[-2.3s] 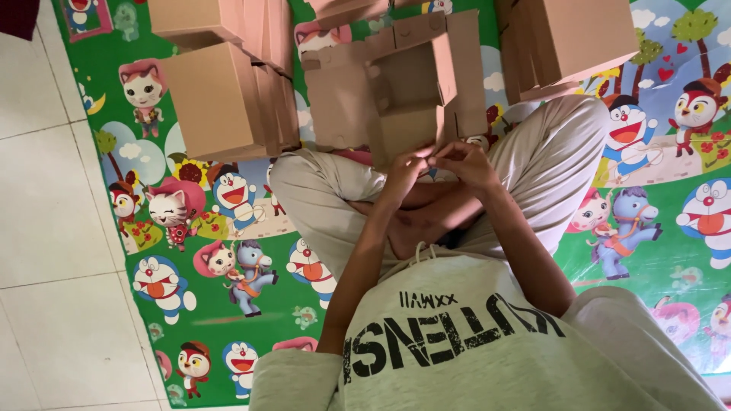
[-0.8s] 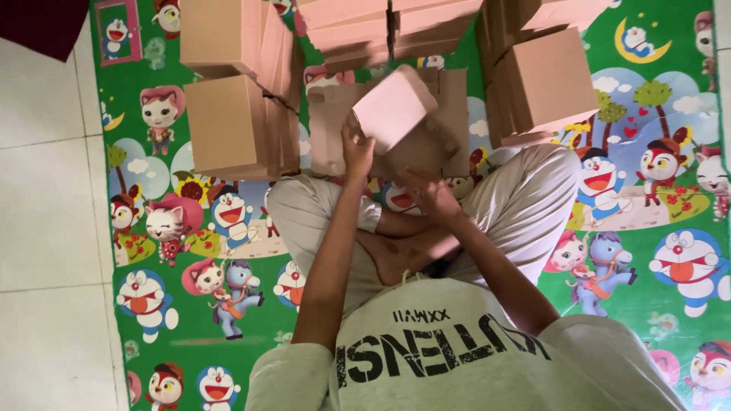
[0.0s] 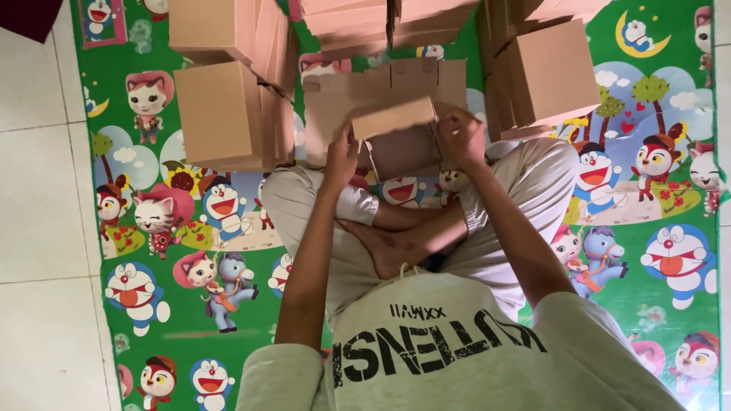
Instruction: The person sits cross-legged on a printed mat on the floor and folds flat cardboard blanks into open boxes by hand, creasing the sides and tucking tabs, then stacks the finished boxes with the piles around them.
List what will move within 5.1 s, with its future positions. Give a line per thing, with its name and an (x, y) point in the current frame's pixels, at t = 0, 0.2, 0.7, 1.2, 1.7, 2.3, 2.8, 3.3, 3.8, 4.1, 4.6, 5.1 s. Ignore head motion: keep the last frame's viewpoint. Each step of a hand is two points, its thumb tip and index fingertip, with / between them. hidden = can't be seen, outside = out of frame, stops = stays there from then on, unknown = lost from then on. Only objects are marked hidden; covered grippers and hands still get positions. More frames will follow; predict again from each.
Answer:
folded brown cardboard box: (397, 137) (399, 135) (402, 146) (397, 119) (401, 121) (408, 135) (405, 134) (400, 147) (399, 149) (406, 144) (563, 78) (610, 57)
left hand: (356, 142)/(355, 118) (355, 132)/(350, 111) (353, 157)/(358, 138) (373, 131)/(359, 127) (381, 146)/(365, 139) (386, 145)/(350, 129) (370, 114)/(361, 89) (356, 159)/(376, 135) (375, 166)/(367, 134) (371, 154)/(361, 139) (378, 159)/(378, 145) (385, 166)/(386, 151)
right hand: (442, 122)/(445, 122) (442, 122)/(442, 121) (443, 134)/(442, 131) (435, 129)/(448, 123) (427, 138)/(436, 133) (432, 160)/(454, 124) (437, 121)/(445, 101) (447, 147)/(429, 128) (416, 164)/(423, 138) (424, 166)/(440, 145) (561, 130)/(574, 129) (538, 116)/(551, 129)

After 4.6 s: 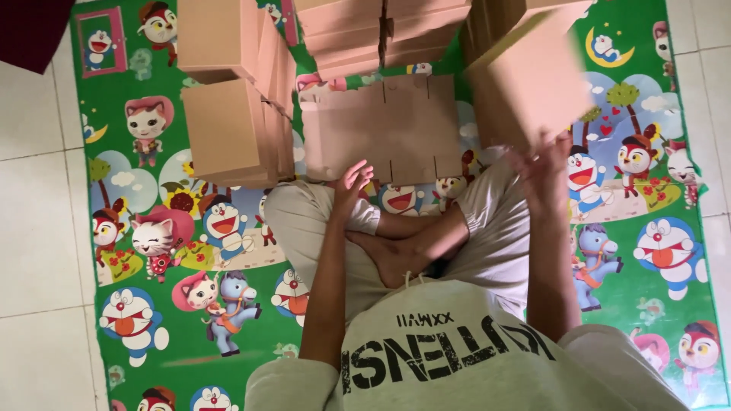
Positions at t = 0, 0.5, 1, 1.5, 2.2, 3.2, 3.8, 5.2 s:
folded brown cardboard box: (532, 86) (563, 59) stops
flat die-cut cardboard blank: (380, 131) (380, 131) (384, 128) (372, 118) (366, 119) (376, 137) (370, 147) (355, 127)
left hand: (364, 172)/(364, 159) (372, 179)/(372, 164) (391, 193)/(379, 171) (384, 189)/(378, 167) (374, 191)/(377, 168) (380, 189)/(377, 166) (385, 197)/(379, 163) (410, 186)/(389, 171)
right hand: (536, 134)/(547, 132) (513, 122)/(527, 134) (427, 176)/(454, 136) (412, 160)/(418, 139) (442, 159)/(425, 137) (424, 150)/(431, 152) (410, 145)/(416, 149) (369, 106)/(378, 103)

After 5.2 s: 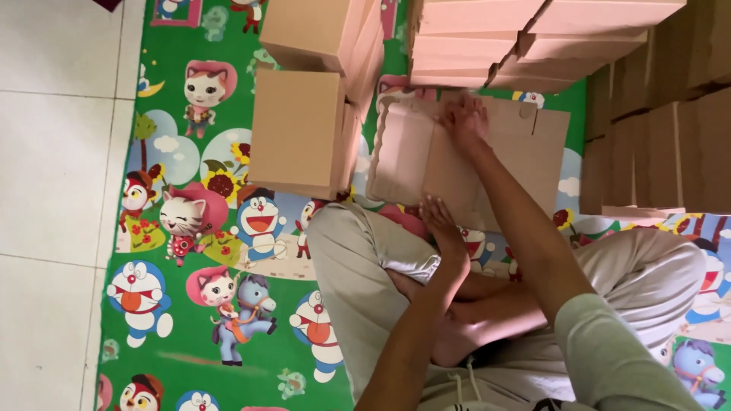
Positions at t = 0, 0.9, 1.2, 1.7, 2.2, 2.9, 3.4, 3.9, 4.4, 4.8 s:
flat die-cut cardboard blank: (432, 160) (413, 136) (429, 149) (445, 159) (447, 153) (448, 156) (442, 161) stops
left hand: (459, 225)/(441, 201) (379, 172)/(358, 157) (386, 178)/(380, 166) (373, 176)/(371, 157) (384, 161)/(377, 134) (381, 157)/(376, 127) (393, 150)/(403, 124) (392, 186)/(397, 160) (387, 180)/(380, 182) (395, 177)/(382, 171)
right hand: (439, 123)/(451, 122) (405, 168)/(437, 128) (438, 164)/(445, 139) (492, 186)/(506, 150) (484, 188)/(489, 170) (482, 195)/(487, 175) (486, 195)/(490, 174) (485, 194)/(489, 174) stops

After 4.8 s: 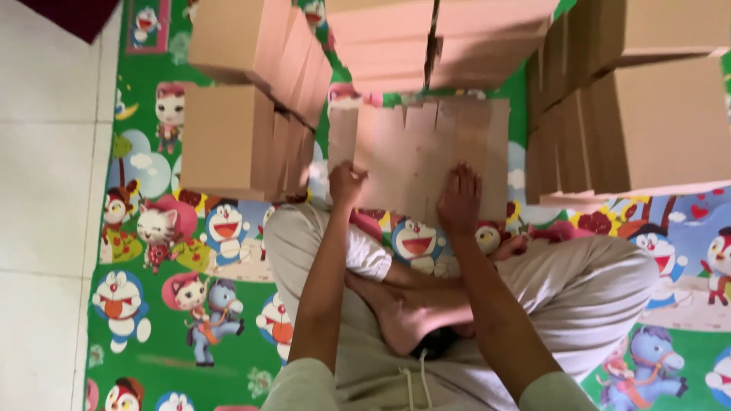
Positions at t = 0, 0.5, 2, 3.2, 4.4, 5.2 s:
flat die-cut cardboard blank: (413, 156) (437, 144) (444, 139) (426, 139) (411, 152) (412, 151)
left hand: (369, 173)/(356, 168) (443, 175)/(437, 133) (435, 212)/(406, 179) (428, 189)/(431, 194) (440, 190)/(420, 155) (445, 186)/(421, 150)
right hand: (450, 190)/(452, 170) (450, 179)/(452, 161) (447, 189)/(464, 146) (503, 183)/(496, 174) (473, 205)/(511, 178) (468, 189)/(475, 181)

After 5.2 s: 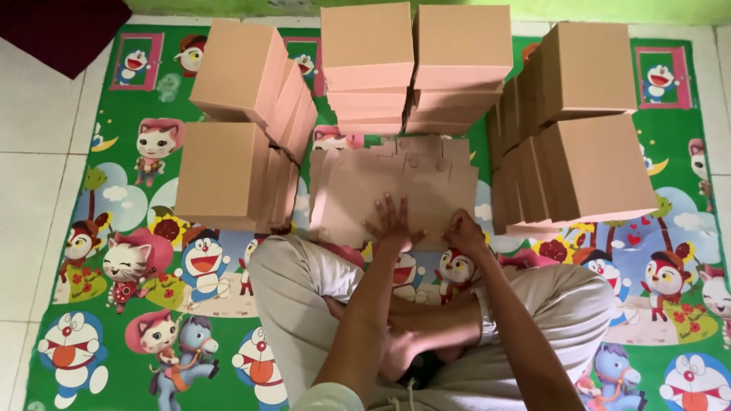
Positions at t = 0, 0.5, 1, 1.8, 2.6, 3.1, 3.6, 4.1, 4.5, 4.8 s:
flat die-cut cardboard blank: (394, 196) (396, 196) (397, 187) (402, 181) (416, 181) (421, 179) (425, 182) (428, 183) (422, 190) (419, 185)
left hand: (425, 230)/(403, 196) (422, 217)/(404, 194) (416, 212)/(406, 194) (329, 201)/(342, 183) (353, 213)/(351, 212) (357, 206)/(348, 201) (357, 205)/(350, 205) (359, 193)/(354, 191) (361, 181)/(346, 142) (358, 184)/(347, 156)
right hand: (446, 233)/(452, 226) (436, 232)/(446, 227) (425, 216)/(432, 210) (389, 214)/(398, 194) (398, 234)/(395, 213) (387, 215)/(404, 194) (371, 220)/(393, 170) (368, 201)/(379, 182) (383, 185)/(385, 148) (383, 180)/(382, 151)

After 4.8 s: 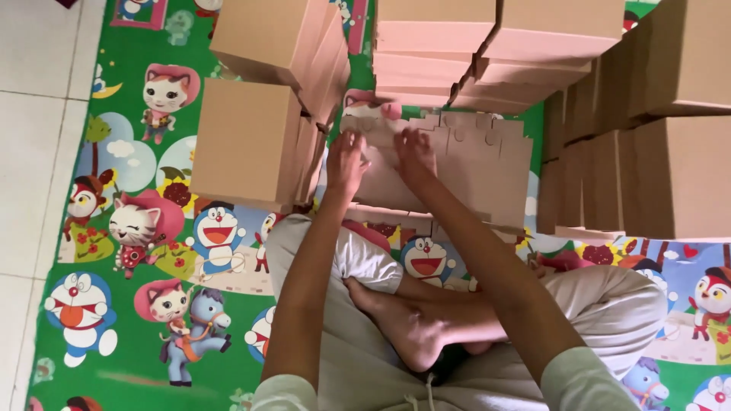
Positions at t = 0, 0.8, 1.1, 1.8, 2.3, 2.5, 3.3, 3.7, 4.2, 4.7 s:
flat die-cut cardboard blank: (436, 175) (435, 165) (426, 173) (425, 173) (431, 198) (427, 200) (431, 174) (424, 179) (422, 180) (423, 174)
left hand: (369, 167)/(360, 137) (378, 169)/(366, 140) (401, 183)/(386, 143) (400, 186)/(366, 146) (421, 193)/(419, 148) (425, 193)/(425, 149) (440, 171)/(434, 150) (445, 173)/(435, 158) (449, 169)/(437, 149) (448, 172)/(444, 151)
right hand: (398, 166)/(399, 134) (388, 182)/(390, 145) (417, 164)/(411, 150) (411, 181)/(404, 151) (467, 196)/(471, 149) (461, 202)/(472, 145) (462, 191)/(452, 154) (459, 183)/(451, 151) (477, 188)/(487, 167) (489, 188)/(504, 150)

